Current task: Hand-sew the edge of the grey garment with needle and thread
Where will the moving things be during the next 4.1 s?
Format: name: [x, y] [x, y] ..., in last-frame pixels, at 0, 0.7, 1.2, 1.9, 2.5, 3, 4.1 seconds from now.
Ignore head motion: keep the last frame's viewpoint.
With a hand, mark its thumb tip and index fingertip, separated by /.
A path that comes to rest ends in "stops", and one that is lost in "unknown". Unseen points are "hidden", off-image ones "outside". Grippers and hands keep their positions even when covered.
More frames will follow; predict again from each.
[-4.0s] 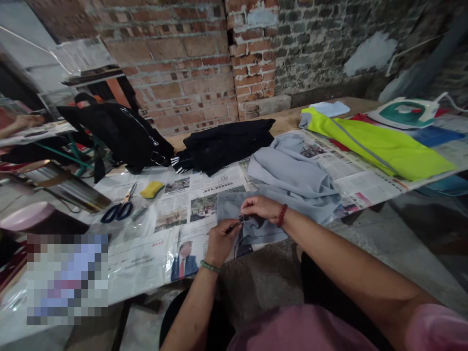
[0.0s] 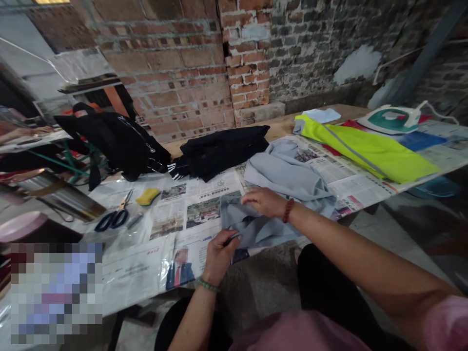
sewing needle with thread: hidden hidden [244, 227] hidden hidden hidden [294, 183]
right hand: [248, 202]/[244, 206] [251, 227]/[244, 233] [243, 224]/[236, 219] [255, 214]/[246, 210] [244, 236]/[243, 237] [243, 236]/[240, 237] [292, 187]/[292, 189]

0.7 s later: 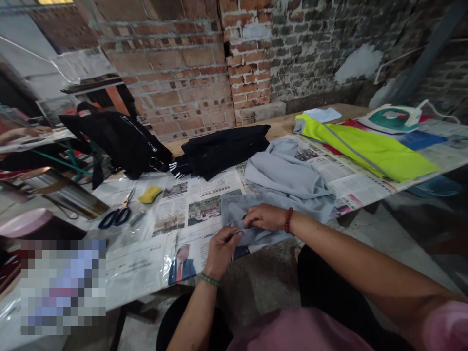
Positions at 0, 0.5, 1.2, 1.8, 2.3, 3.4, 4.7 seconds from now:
sewing needle with thread: hidden [245, 224] hidden hidden hidden [293, 181] [307, 164]
right hand: [251, 224]/[245, 230] [244, 221]/[236, 216] [255, 211]/[247, 208] [244, 233]/[244, 233] [243, 232]/[241, 234] [292, 185]/[292, 186] [308, 165]/[308, 167]

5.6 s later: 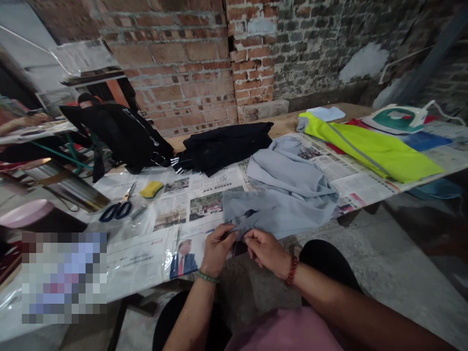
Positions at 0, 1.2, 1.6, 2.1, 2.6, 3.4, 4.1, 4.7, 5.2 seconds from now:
sewing needle with thread: hidden [243, 229] [245, 217] [260, 184] [267, 151] hidden hidden hidden hidden
right hand: [246, 240]/[244, 245] [248, 230]/[244, 231] [245, 215]/[246, 220] [260, 183]/[263, 185] [268, 154]/[268, 152] [247, 218]/[244, 226] [244, 224]/[239, 231] stops

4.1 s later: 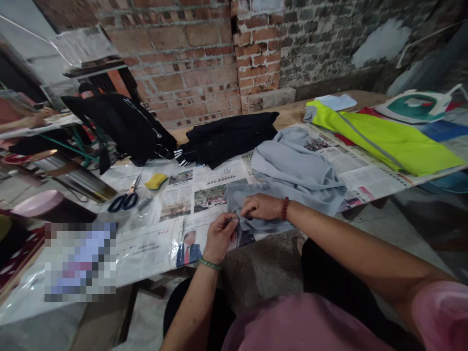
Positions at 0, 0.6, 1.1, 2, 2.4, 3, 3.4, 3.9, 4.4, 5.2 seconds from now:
grey garment: [287, 182] [288, 182] [288, 182] [287, 185] [287, 185] [286, 185] [286, 185] [287, 185] [286, 186] [294, 175]
right hand: [247, 216]/[243, 223] [248, 216]/[244, 221] [247, 217]/[242, 223] [243, 218]/[238, 221] [246, 220]/[240, 215] [244, 220]/[232, 213] [248, 227]/[245, 226] [244, 225]/[242, 220] [243, 221]/[241, 223] [261, 171]/[263, 174]

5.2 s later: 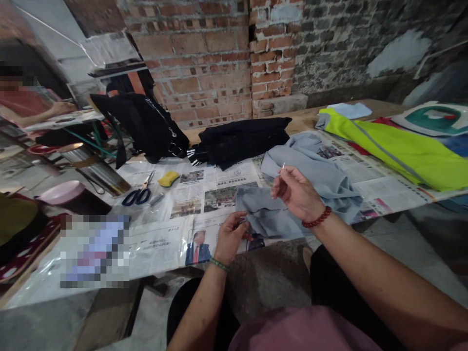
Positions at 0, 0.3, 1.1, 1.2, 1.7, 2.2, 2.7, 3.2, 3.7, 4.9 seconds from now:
grey garment: [310, 179] [297, 195] [300, 189] [301, 189] [301, 190] [301, 190] [300, 190] [302, 189] stops
sewing needle with thread: [283, 168] [300, 155] [268, 217] [261, 234] [254, 231] hidden hidden hidden hidden [265, 180]
left hand: [249, 223]/[247, 214] [248, 226]/[246, 214] [248, 224]/[245, 216] [248, 223]/[245, 217] [248, 225]/[246, 220] [250, 228]/[250, 225] [250, 229]/[253, 227] [248, 229]/[251, 228] [248, 228]/[251, 226] [251, 223]/[249, 218]
right hand: [280, 173]/[280, 176] [297, 158]/[298, 161] [270, 219]/[269, 222] [262, 233]/[262, 237] [256, 233]/[255, 239] [255, 230]/[254, 235] [257, 229]/[255, 225] [261, 202]/[253, 192] [256, 221]/[252, 218] [265, 179]/[265, 181]

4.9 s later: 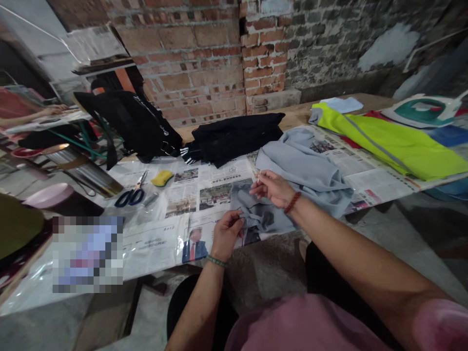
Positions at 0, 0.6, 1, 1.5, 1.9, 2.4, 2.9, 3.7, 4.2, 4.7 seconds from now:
grey garment: [295, 182] [291, 192] [291, 191] [295, 181] stops
sewing needle with thread: [258, 176] [273, 154] [276, 151] [268, 190] [274, 187] [283, 181] stops
right hand: [258, 176]/[258, 178] [273, 153]/[273, 155] [276, 149]/[276, 151] [267, 191]/[268, 194] [272, 185]/[274, 188] [282, 180]/[285, 182] [280, 180]/[283, 183] stops

